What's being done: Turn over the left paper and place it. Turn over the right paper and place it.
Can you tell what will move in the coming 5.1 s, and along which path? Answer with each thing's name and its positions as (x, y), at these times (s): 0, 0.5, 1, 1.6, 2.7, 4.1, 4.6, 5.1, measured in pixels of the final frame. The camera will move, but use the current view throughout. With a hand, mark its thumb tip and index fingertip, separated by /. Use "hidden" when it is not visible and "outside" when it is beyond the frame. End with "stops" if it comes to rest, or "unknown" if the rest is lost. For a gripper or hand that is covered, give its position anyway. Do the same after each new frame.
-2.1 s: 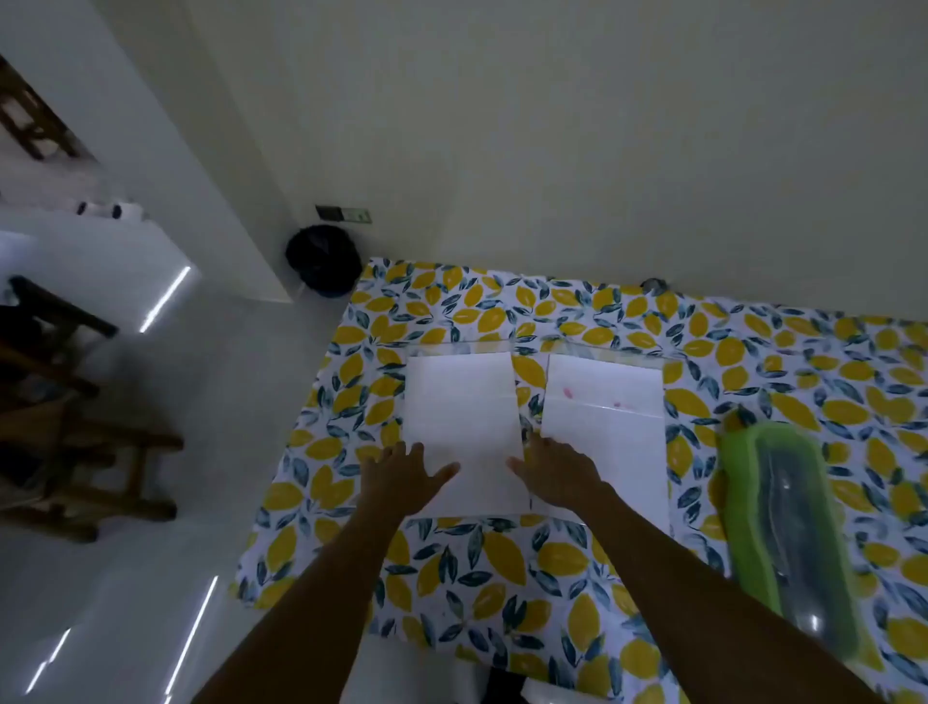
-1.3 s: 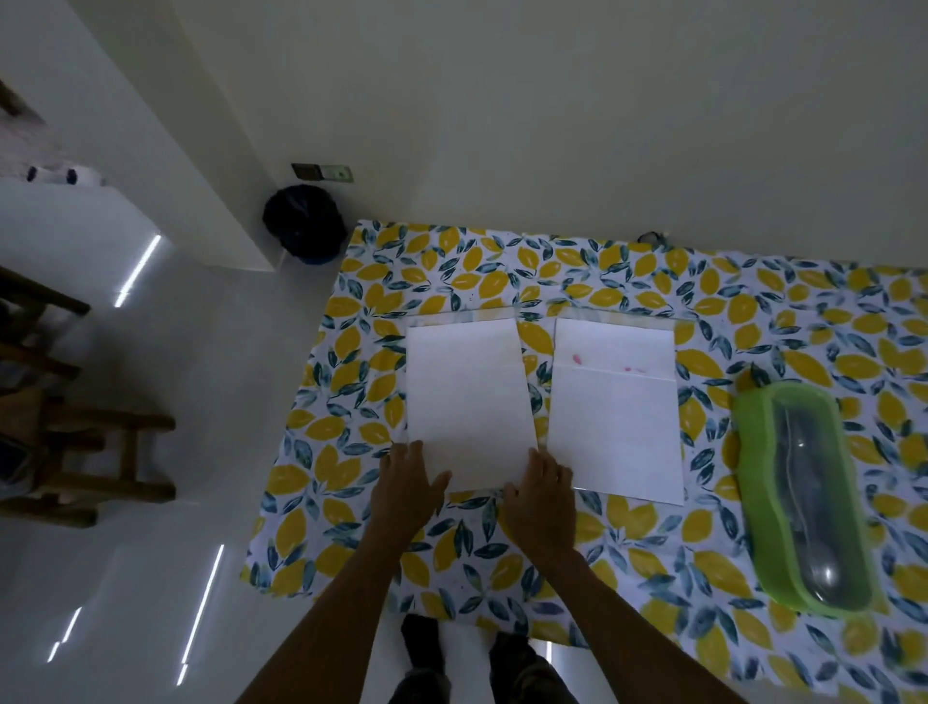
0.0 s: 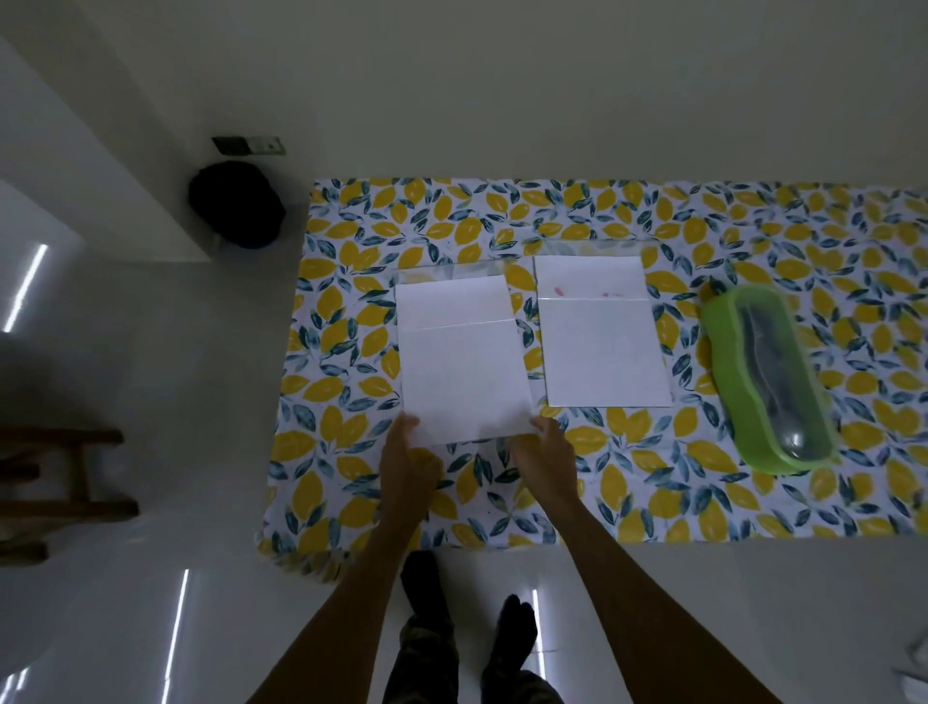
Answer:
Thai food menu stand: (464, 359) (478, 380) (494, 315) (461, 244) (461, 252) stops
Chinese food menu stand: (602, 329) (602, 329) (602, 329) (602, 329) (602, 329) (611, 341) (647, 387) (680, 292)
left hand: (432, 464)/(415, 422) (411, 406)/(374, 396) (398, 304)/(393, 300) (376, 190)/(381, 221) (417, 278)/(391, 275) (576, 389)/(543, 381) (643, 441)/(595, 413) (628, 273)/(609, 257)
right hand: (510, 440)/(529, 418) (546, 434)/(559, 405) (587, 297)/(581, 289) (552, 169)/(551, 188) (565, 249)/(567, 247) (697, 392)/(695, 386) (713, 443)/(732, 421) (791, 268)/(778, 264)

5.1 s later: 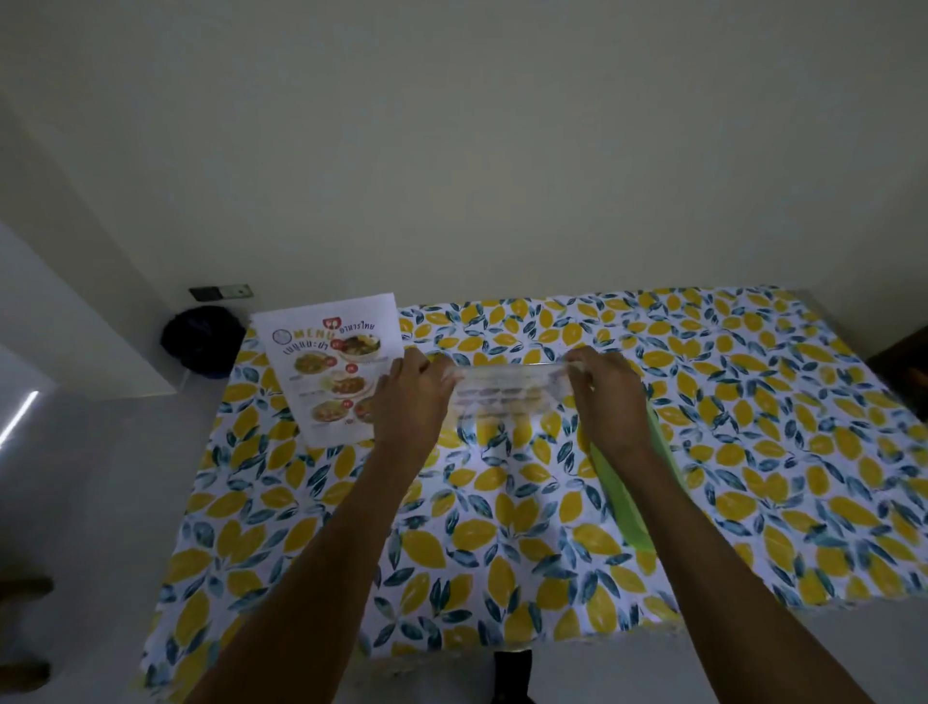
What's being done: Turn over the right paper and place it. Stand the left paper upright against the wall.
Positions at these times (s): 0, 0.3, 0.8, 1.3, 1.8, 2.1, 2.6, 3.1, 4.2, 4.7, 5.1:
Thai food menu stand: (335, 373) (335, 373) (335, 373) (335, 373) (335, 373) (335, 373) (343, 371) (319, 353) (274, 275) stops
Chinese food menu stand: (508, 389) (498, 363) (491, 355) stops
left hand: (450, 378)/(439, 366) (448, 340)/(430, 310) (447, 326)/(428, 294) (456, 332)/(421, 285) (330, 409)/(296, 363) (288, 423)/(250, 391) (295, 404)/(265, 387) (264, 372)/(257, 377) (232, 294)/(228, 293) (240, 298)/(231, 284) (237, 297)/(229, 282)
right hand: (572, 364)/(567, 361) (564, 340)/(560, 308) (552, 331)/(546, 276) (536, 334)/(557, 280) (420, 401)/(437, 343) (374, 411)/(395, 362) (385, 393)/(414, 359) (381, 358)/(382, 355) (327, 281)/(326, 283) (320, 292)/(329, 285) (321, 291)/(335, 282)

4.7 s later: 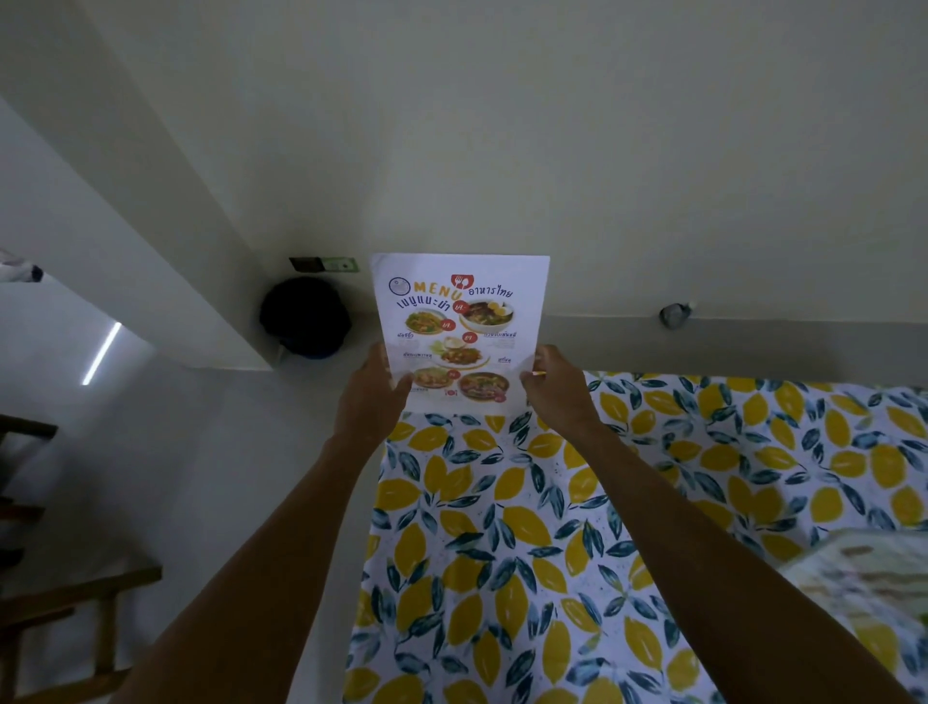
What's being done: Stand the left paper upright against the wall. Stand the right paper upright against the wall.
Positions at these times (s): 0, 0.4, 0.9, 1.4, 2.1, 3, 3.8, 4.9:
Chinese food menu stand: (866, 588) (866, 588) (866, 588) (866, 588) (866, 588) (847, 575) outside outside
left hand: (412, 374)/(396, 344) (410, 375)/(396, 344) (421, 415)/(387, 384) (483, 501)/(441, 451) outside/(716, 683) (759, 613)/(721, 589) outside/(872, 541) outside
right hand: (525, 371)/(531, 355) (530, 375)/(543, 353) (552, 429)/(565, 402) (590, 528)/(598, 484) outside outside outside outside

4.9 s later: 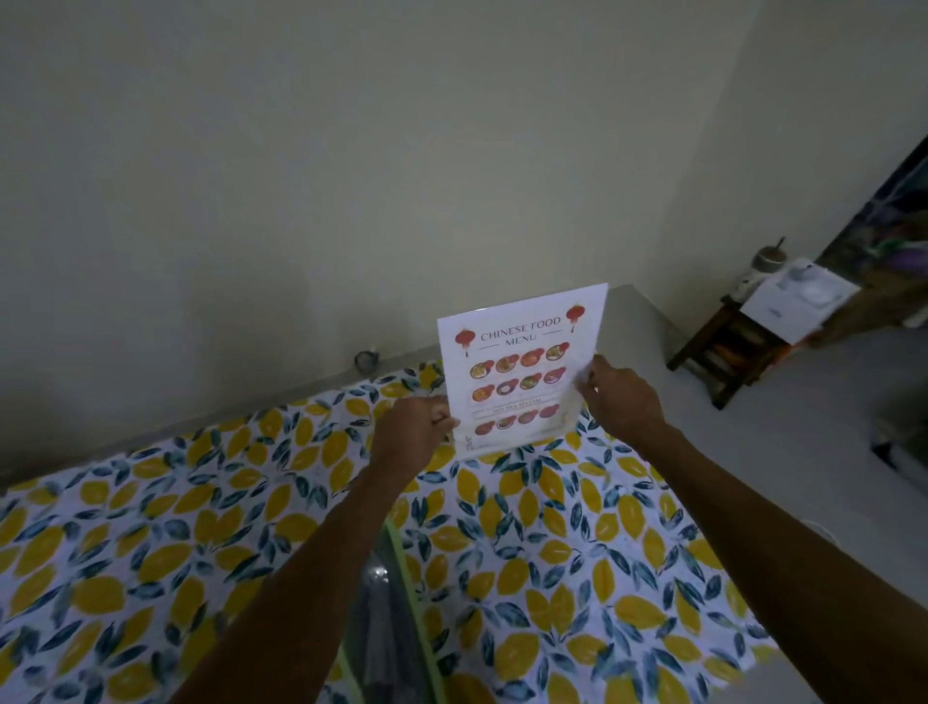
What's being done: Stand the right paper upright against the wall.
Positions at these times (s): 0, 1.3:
Chinese food menu stand: (519, 375) (556, 294)
left hand: (455, 418)/(448, 425) (520, 320)/(512, 328)
right hand: (581, 378)/(595, 375) (597, 291)/(596, 289)

